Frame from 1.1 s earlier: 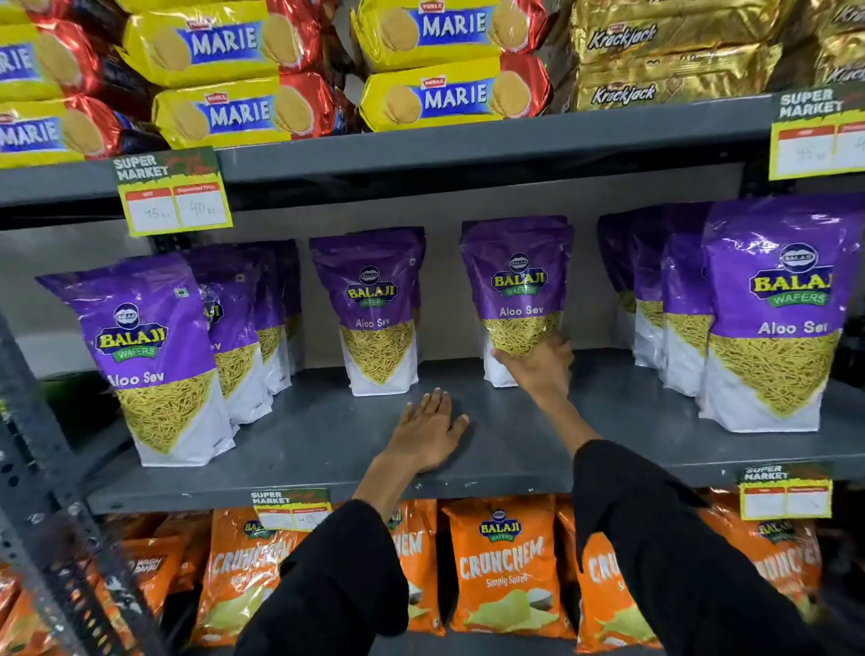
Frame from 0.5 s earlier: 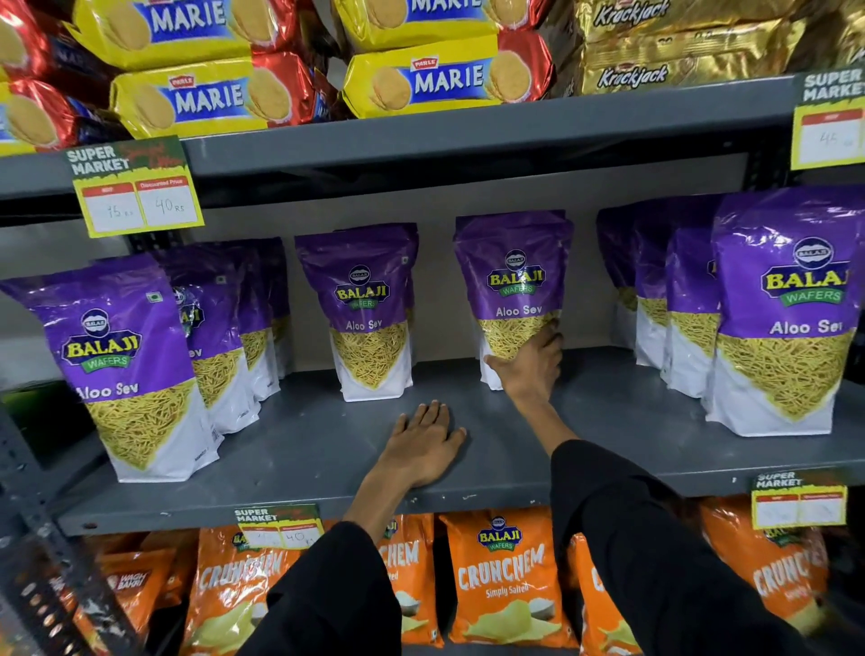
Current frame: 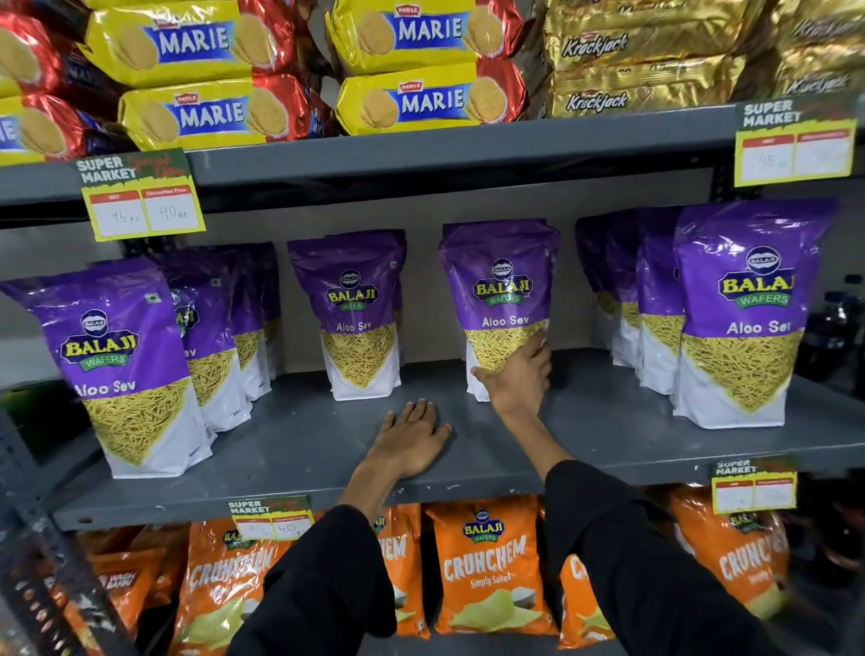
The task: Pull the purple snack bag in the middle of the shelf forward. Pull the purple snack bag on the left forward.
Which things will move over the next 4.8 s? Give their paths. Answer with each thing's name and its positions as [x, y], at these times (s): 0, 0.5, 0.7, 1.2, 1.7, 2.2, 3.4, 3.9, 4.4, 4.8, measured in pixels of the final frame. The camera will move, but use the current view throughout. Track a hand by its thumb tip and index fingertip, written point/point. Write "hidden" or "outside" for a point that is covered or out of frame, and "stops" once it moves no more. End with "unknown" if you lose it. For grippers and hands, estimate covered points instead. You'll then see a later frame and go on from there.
purple Aloo Sev snack bag: [501, 311] [514, 323] [525, 331] [541, 344] [541, 343] [534, 333] [520, 329] stops
left hand: [447, 424]/[431, 399] [448, 424]/[431, 401] [447, 423]/[431, 402] [446, 426]/[430, 403] [450, 432]/[434, 410] [450, 430]/[432, 407] [451, 432]/[433, 408] [450, 432]/[433, 409] [426, 428]/[422, 418] [294, 433]/[298, 429]
right hand: [471, 374]/[545, 338] [479, 397]/[562, 353] [488, 409]/[573, 363] [503, 425]/[596, 379] [507, 434]/[597, 382] [499, 416]/[585, 372] [485, 411]/[571, 369] [490, 409]/[574, 370] [493, 414]/[552, 385] [338, 388]/[382, 366]

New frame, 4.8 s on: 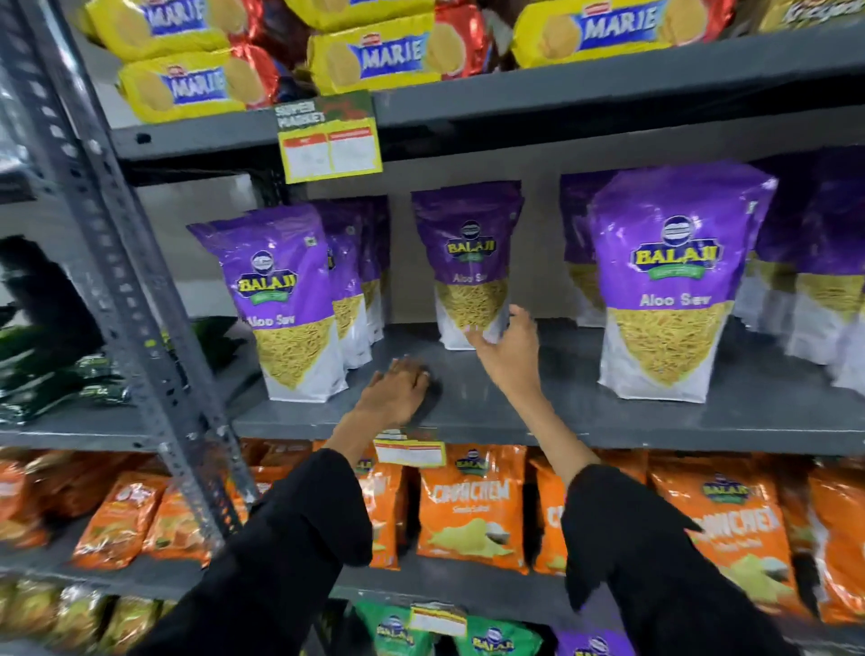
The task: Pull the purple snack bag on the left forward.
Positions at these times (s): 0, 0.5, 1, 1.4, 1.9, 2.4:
purple Aloo Sev snack bag: [469, 266] [469, 267] [469, 269] [469, 281] [466, 294] [466, 297]
left hand: [422, 374]/[421, 372] [413, 380]/[406, 363] stops
right hand: [467, 335]/[505, 317] [433, 325]/[512, 299] [437, 336]/[502, 310] [435, 354]/[506, 319] [431, 372]/[508, 334] [426, 374]/[508, 339]

